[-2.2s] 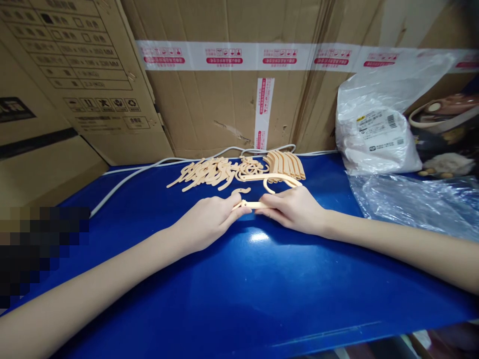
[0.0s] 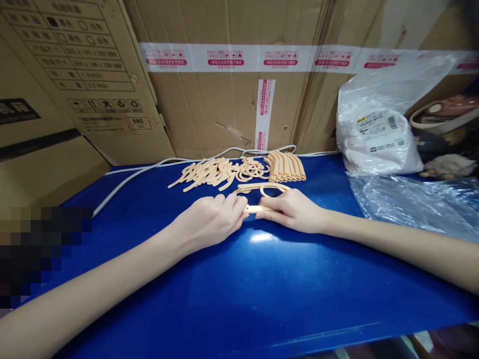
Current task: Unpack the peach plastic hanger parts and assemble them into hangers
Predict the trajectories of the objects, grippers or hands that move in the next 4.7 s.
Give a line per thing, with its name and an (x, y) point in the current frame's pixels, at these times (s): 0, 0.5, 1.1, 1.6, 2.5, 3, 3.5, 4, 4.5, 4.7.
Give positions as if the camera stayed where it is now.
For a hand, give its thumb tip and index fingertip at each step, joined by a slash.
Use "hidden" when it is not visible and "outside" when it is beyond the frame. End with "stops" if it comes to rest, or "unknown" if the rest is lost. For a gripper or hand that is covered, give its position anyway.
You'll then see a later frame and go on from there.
peach folding hanger frame with hook: (271, 189) (271, 188) (272, 186) (273, 186) (268, 189) (259, 187) (258, 187) (258, 195) (265, 215) (265, 216)
left hand: (245, 212)/(235, 210) (246, 214)/(233, 216) (244, 214)/(234, 215) (243, 215)/(235, 213) (248, 222)/(235, 224) (241, 207)/(231, 208) (238, 203)/(230, 204) (238, 214)/(238, 214) (232, 203)/(240, 195) (238, 204)/(235, 197)
right hand: (257, 215)/(269, 218) (256, 217)/(267, 218) (256, 218)/(267, 218) (257, 217)/(265, 216) (257, 222)/(273, 221) (260, 204)/(261, 201) (267, 183)/(264, 188) (264, 187)/(259, 188) (264, 188)/(257, 185) (264, 189)/(256, 183)

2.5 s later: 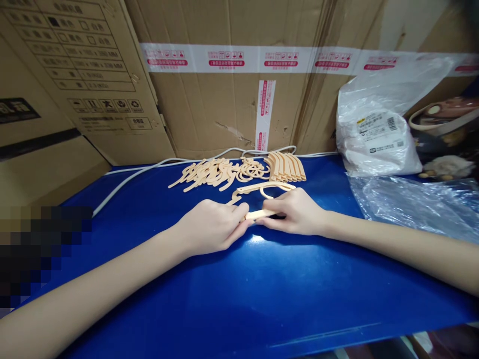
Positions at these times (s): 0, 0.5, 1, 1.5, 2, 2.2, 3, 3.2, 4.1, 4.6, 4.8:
peach folding hanger frame with hook: (269, 189) (260, 188) (259, 188) (259, 195) (266, 215) (266, 216) (264, 217) (264, 218) (264, 221) stops
peach hanger extension piece: hidden hidden hidden hidden (240, 210) (243, 211) (249, 220) (248, 220) (242, 221) (255, 220) (260, 220)
left hand: (249, 222)/(236, 225) (242, 207)/(232, 208) (239, 204)/(231, 204) (239, 214)/(239, 214) (233, 203)/(241, 195) (239, 204)/(236, 197) (237, 197)/(237, 197) (253, 218)/(242, 207) (254, 228)/(239, 220) (250, 223)/(251, 214) (250, 226)/(249, 218)
right hand: (258, 222)/(274, 221) (262, 204)/(262, 201) (268, 184)/(265, 189) (265, 187)/(260, 188) (265, 188)/(258, 185) (265, 190)/(257, 183) (266, 188)/(260, 188) (266, 188)/(260, 188) (268, 195)/(257, 195) (268, 203)/(255, 208) (264, 205)/(258, 206)

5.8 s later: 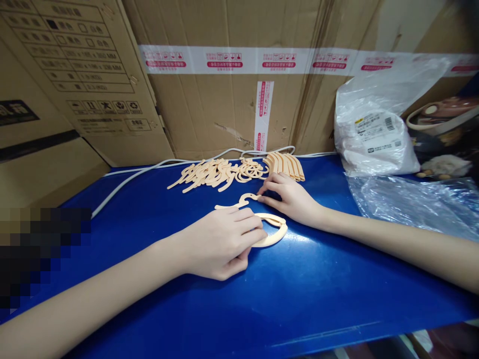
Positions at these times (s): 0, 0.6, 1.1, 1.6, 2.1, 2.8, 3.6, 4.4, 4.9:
peach folding hanger frame with hook: (268, 239) (245, 221) (244, 221) (235, 214) (230, 212) (240, 218) (245, 199) (248, 201) (249, 202)
peach hanger extension piece: (272, 219) (237, 209) (236, 207) (241, 198) (235, 192) hidden hidden hidden hidden
peach hanger extension piece: (242, 199) (290, 183) (270, 192) hidden hidden (262, 186) (259, 188) (259, 193) (258, 193)
left hand: (251, 246)/(262, 243) (235, 206)/(241, 212) (243, 216)/(236, 202) (233, 199)/(233, 200) (225, 197)/(227, 199) (252, 226)/(253, 214) (245, 202)/(242, 208) (247, 208)/(247, 212) (246, 208)/(250, 209)
right hand: (258, 198)/(258, 196) (291, 158)/(289, 162) (261, 196)/(254, 186) (260, 199)/(251, 198) (262, 193)/(255, 190) (264, 187)/(262, 189) (263, 190)/(260, 194) (258, 198)/(256, 199) (258, 200)/(256, 198)

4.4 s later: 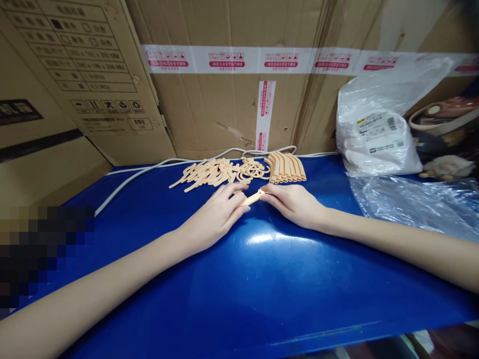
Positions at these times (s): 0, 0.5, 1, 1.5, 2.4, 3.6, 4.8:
peach folding hanger frame with hook: (250, 199) (251, 200) (249, 200) (248, 201) (249, 204) (250, 206) (241, 232)
peach hanger extension piece: (261, 191) (261, 192) (261, 192) (261, 194) hidden hidden (278, 221)
left hand: (249, 207)/(250, 210) (249, 206)/(252, 208) (248, 207)/(250, 210) (247, 207)/(255, 199) (246, 208)/(254, 199) (248, 210)/(254, 201) (247, 210)/(248, 211)
right hand: (261, 197)/(258, 198) (261, 199)/(258, 197) (260, 198)/(257, 197) (259, 199)/(260, 198) (260, 203)/(255, 199) (263, 205)/(259, 201) (279, 233)/(271, 238)

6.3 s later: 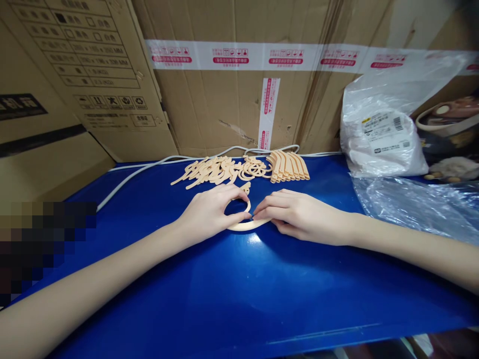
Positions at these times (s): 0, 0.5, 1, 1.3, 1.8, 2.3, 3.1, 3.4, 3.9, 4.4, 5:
peach folding hanger frame with hook: (244, 222) (250, 211) (257, 213) (255, 215) (246, 210) (214, 203) (208, 195) (207, 191) stops
peach hanger extension piece: hidden (246, 189) (245, 201) (239, 212) (229, 211) (198, 208) (192, 200) (189, 201) (184, 201) stops
peach hanger extension piece: (262, 218) (258, 207) (265, 211) (264, 209) (261, 205) (229, 198) (224, 189) stops
left hand: (250, 213)/(248, 204) (235, 202)/(254, 200) (237, 212)/(255, 193) (246, 228)/(257, 204) (229, 216)/(241, 200) (196, 213)/(205, 196) (195, 202)/(201, 186) (229, 207)/(236, 192) (246, 228)/(248, 210) stops
right hand: (272, 221)/(257, 223) (273, 203)/(266, 205) (266, 212)/(263, 204) (264, 234)/(255, 205) (266, 221)/(256, 203) (268, 210)/(260, 202) (268, 210)/(259, 202) (268, 210)/(259, 203) (295, 154)/(293, 157) (297, 160)/(303, 162) (303, 159)/(306, 158)

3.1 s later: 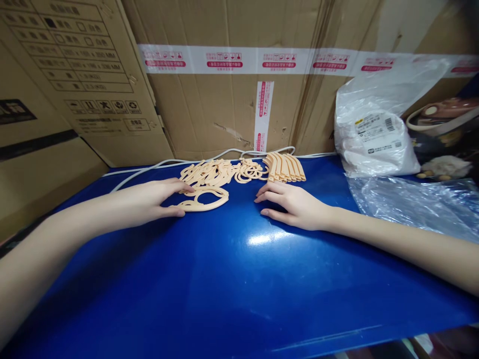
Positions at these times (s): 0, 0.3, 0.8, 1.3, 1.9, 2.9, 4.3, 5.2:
pair of curved peach hanger arms: hidden hidden (299, 167) (299, 167) (303, 165) (253, 223) (259, 224) (262, 225)
peach hanger hook: hidden hidden hidden hidden hidden hidden (244, 160) (270, 201)
left hand: (190, 208)/(196, 191) (224, 212)/(231, 196) (241, 233)/(244, 214) (241, 232)/(244, 214) (241, 233)/(244, 215) (243, 230)/(241, 224) (238, 226)/(236, 224) (243, 229)/(239, 223)
right hand: (264, 213)/(255, 206) (264, 213)/(255, 206) (290, 157)/(288, 159) (292, 162)/(299, 164) (299, 161)/(302, 160) (262, 231)/(261, 222) (242, 158)/(248, 163) (274, 208)/(279, 211)

